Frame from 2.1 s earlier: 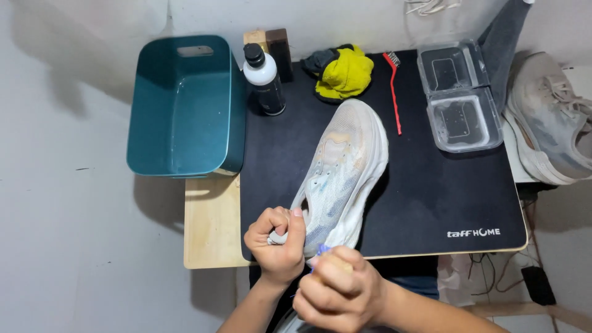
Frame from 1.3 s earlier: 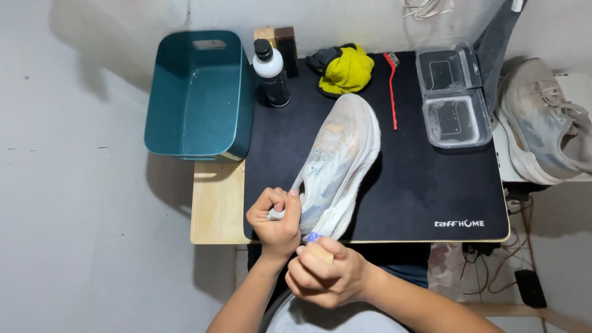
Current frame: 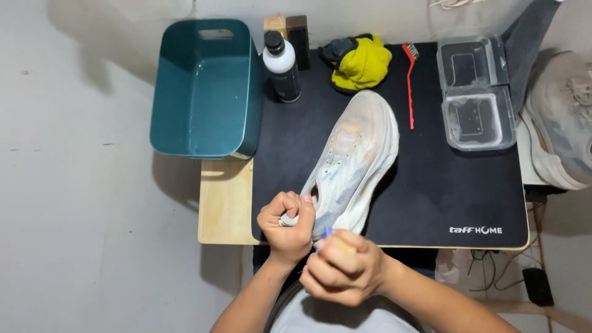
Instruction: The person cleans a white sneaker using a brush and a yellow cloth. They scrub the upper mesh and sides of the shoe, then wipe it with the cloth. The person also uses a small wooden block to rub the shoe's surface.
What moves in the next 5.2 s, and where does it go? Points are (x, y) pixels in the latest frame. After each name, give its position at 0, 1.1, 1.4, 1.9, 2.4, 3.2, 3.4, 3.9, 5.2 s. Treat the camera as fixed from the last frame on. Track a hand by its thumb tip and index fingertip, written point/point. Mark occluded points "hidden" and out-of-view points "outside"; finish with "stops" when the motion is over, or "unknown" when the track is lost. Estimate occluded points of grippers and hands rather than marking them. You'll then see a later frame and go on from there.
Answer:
white unlaced sneaker: (354, 164) (335, 160) (335, 158) (328, 166) (330, 175) (352, 194) (364, 182) (361, 150) (369, 148)
wooden brush with blue bristles: (337, 246) (426, 192) (420, 187) (421, 216) (412, 225) (409, 216) (429, 212) (416, 201) (429, 195)
left hand: (306, 197)/(287, 222) (282, 193)/(287, 196) (276, 191)/(282, 189) (274, 194)/(278, 198) (290, 219)/(279, 199) (376, 243)/(364, 212) (369, 211)/(355, 197) (369, 182)/(356, 174) (372, 174)/(346, 171)
right hand: (314, 272)/(305, 269) (434, 204)/(415, 192) (429, 198)/(411, 189) (424, 219)/(410, 205) (409, 225)/(401, 209) (411, 216)/(401, 202) (446, 209)/(421, 199) (401, 220)/(403, 187) (416, 210)/(419, 184)

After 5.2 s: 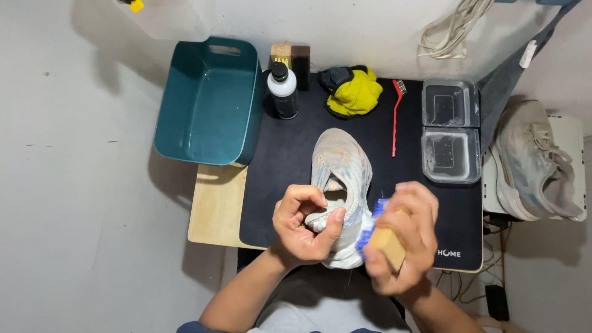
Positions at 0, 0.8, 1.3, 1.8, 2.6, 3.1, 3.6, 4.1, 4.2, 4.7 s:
white unlaced sneaker: (342, 190) (332, 195) (327, 198) (323, 205) (312, 192) (310, 189) (306, 188) (309, 186) stops
wooden brush with blue bristles: (384, 236) (368, 215) (367, 202) (385, 212) (342, 215) (324, 213) (314, 214) (309, 229) (319, 219) (337, 194)
left hand: (342, 212)/(322, 206) (312, 212)/(293, 210) (302, 222)/(286, 221) (260, 210)/(257, 208) (272, 214)/(267, 229) (283, 218)/(261, 234) (281, 216)/(259, 232) (282, 220)/(264, 227) (285, 219)/(263, 233) (287, 220)/(266, 233)
right hand: (371, 248)/(379, 224) (352, 216)/(359, 196) (356, 205)/(364, 189) (389, 211)/(383, 201) (330, 225)/(344, 199) (303, 221)/(323, 200) (298, 227)/(313, 199) (291, 246)/(301, 225) (300, 238)/(310, 218) (320, 208)/(333, 187)

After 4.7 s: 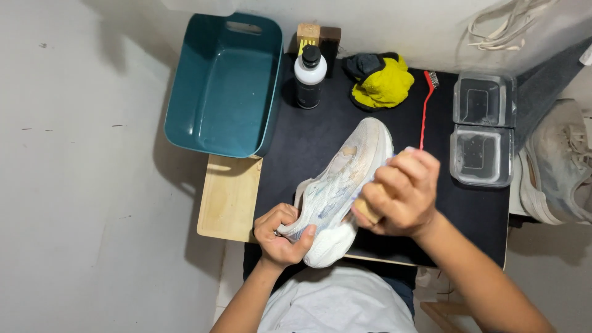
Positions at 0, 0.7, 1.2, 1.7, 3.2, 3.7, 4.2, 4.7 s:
white unlaced sneaker: (340, 188) (343, 178) (343, 181) (342, 183) (347, 195) (348, 192) (358, 184) (323, 187)
wooden brush with blue bristles: (375, 199) (345, 238) (362, 220) (384, 185) (345, 266) (380, 221) (358, 256) (442, 199)
left hand: (314, 223)/(288, 235) (312, 224)/(290, 230) (314, 223)/(292, 230) (318, 220)/(292, 233) (316, 221)/(304, 225) (317, 216)/(305, 221) (326, 217)/(313, 222) (280, 197)/(286, 200)
right hand: (355, 213)/(369, 190) (326, 257)/(331, 236) (337, 225)/(345, 215) (351, 206)/(361, 196) (325, 299)/(328, 278) (360, 227)/(370, 211) (337, 284)/(335, 270) (444, 192)/(433, 183)

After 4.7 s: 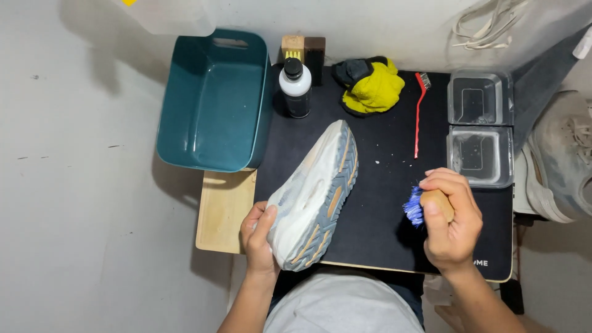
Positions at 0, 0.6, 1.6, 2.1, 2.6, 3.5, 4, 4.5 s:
yellow and gray cloth: (370, 86) (370, 86) (439, 107) (406, 134) stops
right hand: (432, 199)/(422, 189) (382, 226)/(413, 190) (452, 106)/(453, 84) (373, 169)/(375, 163) (349, 176)/(349, 173) (348, 175)/(353, 181) (369, 81)/(365, 85) (307, 33)/(304, 30)

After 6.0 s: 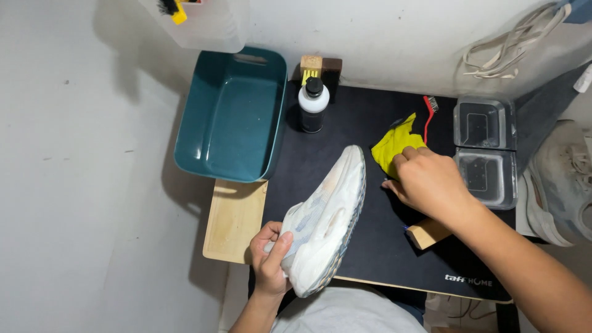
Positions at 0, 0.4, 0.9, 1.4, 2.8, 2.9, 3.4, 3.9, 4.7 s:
white unlaced sneaker: (324, 222) (334, 217) (338, 221) (346, 212) (345, 194) (342, 195) (343, 191) (343, 195) (340, 196)
yellow and gray cloth: (398, 148) (425, 195) (361, 186) (452, 135) (352, 267) (360, 273) (350, 247) (352, 259) (366, 201)
left hand: (289, 236)/(289, 242) (310, 238)/(304, 243) (323, 240)/(314, 242) (325, 240)/(315, 243) (321, 234)/(314, 239) (318, 233)/(311, 237) (317, 229)/(310, 233) stops
right hand: (386, 185)/(405, 172) (459, 173)/(445, 183) (340, 199)/(362, 161) (454, 139)/(467, 143) outside/(328, 322) outside/(361, 298) (340, 278)/(340, 253) (334, 287)/(325, 278) (366, 196)/(359, 193)

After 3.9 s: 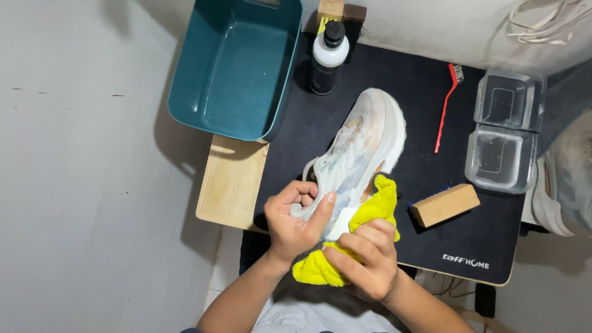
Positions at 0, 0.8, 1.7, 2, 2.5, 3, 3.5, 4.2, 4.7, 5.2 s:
white unlaced sneaker: (357, 162) (353, 164) (354, 175) (351, 158) (363, 157) (365, 155) (365, 153) (367, 151) (360, 163) (365, 185)
wooden brush with blue bristles: (445, 204) (445, 204) (445, 204) (445, 204) (445, 204) (445, 204) (445, 204) (445, 204) (471, 201) (457, 226)
yellow and gray cloth: (359, 231) (378, 172) (464, 96) (412, 107) stops
left hand: (332, 196)/(318, 202) (327, 193)/(315, 201) (320, 201)/(309, 206) (353, 212)/(338, 221) (354, 228)/(383, 212) (369, 243)/(392, 205) (370, 240)/(390, 219) (368, 247)/(388, 225) (364, 246)/(338, 232) (324, 219)/(303, 224)
right hand: (339, 258)/(329, 249) (381, 166)/(375, 161) (486, 101)/(497, 82) (415, 142)/(419, 121) (352, 279)/(350, 247) (377, 259)/(382, 264) (374, 263)/(377, 264) (354, 274)/(369, 271) (428, 207)/(444, 191) (443, 230)/(464, 226)

